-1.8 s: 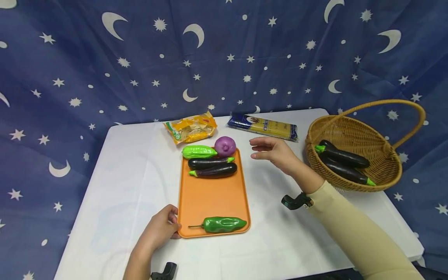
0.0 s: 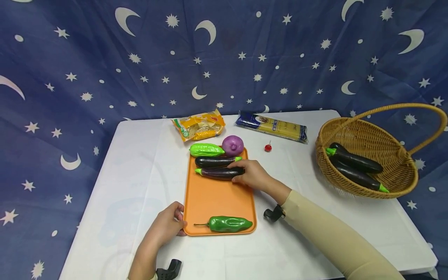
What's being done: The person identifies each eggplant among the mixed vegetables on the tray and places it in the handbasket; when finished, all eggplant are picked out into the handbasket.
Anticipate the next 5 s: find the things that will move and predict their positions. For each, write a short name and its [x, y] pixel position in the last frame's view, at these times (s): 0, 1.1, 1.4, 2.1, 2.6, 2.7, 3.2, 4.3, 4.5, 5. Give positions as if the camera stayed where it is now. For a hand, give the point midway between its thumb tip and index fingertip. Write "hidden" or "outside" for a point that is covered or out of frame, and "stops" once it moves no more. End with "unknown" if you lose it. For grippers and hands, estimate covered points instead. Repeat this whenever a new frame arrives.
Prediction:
dark purple eggplant with green stem: [221, 172] [235, 158] [240, 153] [258, 143] [275, 137] [277, 137] [299, 132] [341, 134] [346, 136] [363, 141]
right hand: [230, 174] [242, 160] [249, 157] [269, 149] [286, 144] [288, 144] [310, 139] [350, 141] [355, 143] [372, 149]

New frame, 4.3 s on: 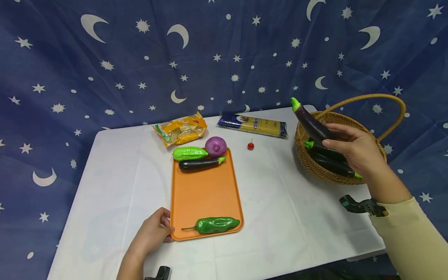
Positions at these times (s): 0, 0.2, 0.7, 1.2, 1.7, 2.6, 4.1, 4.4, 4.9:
dark purple eggplant with green stem: [314, 127] [319, 128] [334, 132] [346, 138] [351, 141] [337, 150] [331, 151] stops
right hand: [322, 133] [328, 135] [343, 139] [355, 144] [361, 148] [343, 151] [344, 146] [341, 139] [325, 136]

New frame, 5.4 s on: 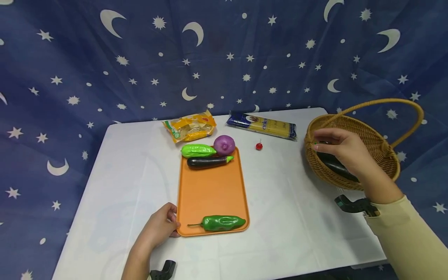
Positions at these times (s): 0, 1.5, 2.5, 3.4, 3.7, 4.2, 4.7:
black eggplant with green stem: [209, 162] [209, 162] [209, 163] [210, 166] [211, 160] [217, 150] [231, 141]
right hand: [312, 140] [227, 157] [213, 165] [213, 167] [216, 164] [223, 154] [236, 146]

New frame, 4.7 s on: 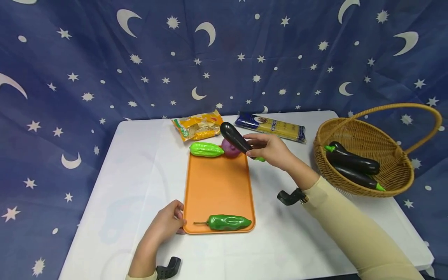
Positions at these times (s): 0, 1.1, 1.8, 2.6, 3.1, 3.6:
black eggplant with green stem: [239, 141] [286, 129] [321, 130] [358, 141] [369, 147] [367, 156]
right hand: [244, 146] [290, 135] [324, 135] [364, 147] [373, 154] [369, 160]

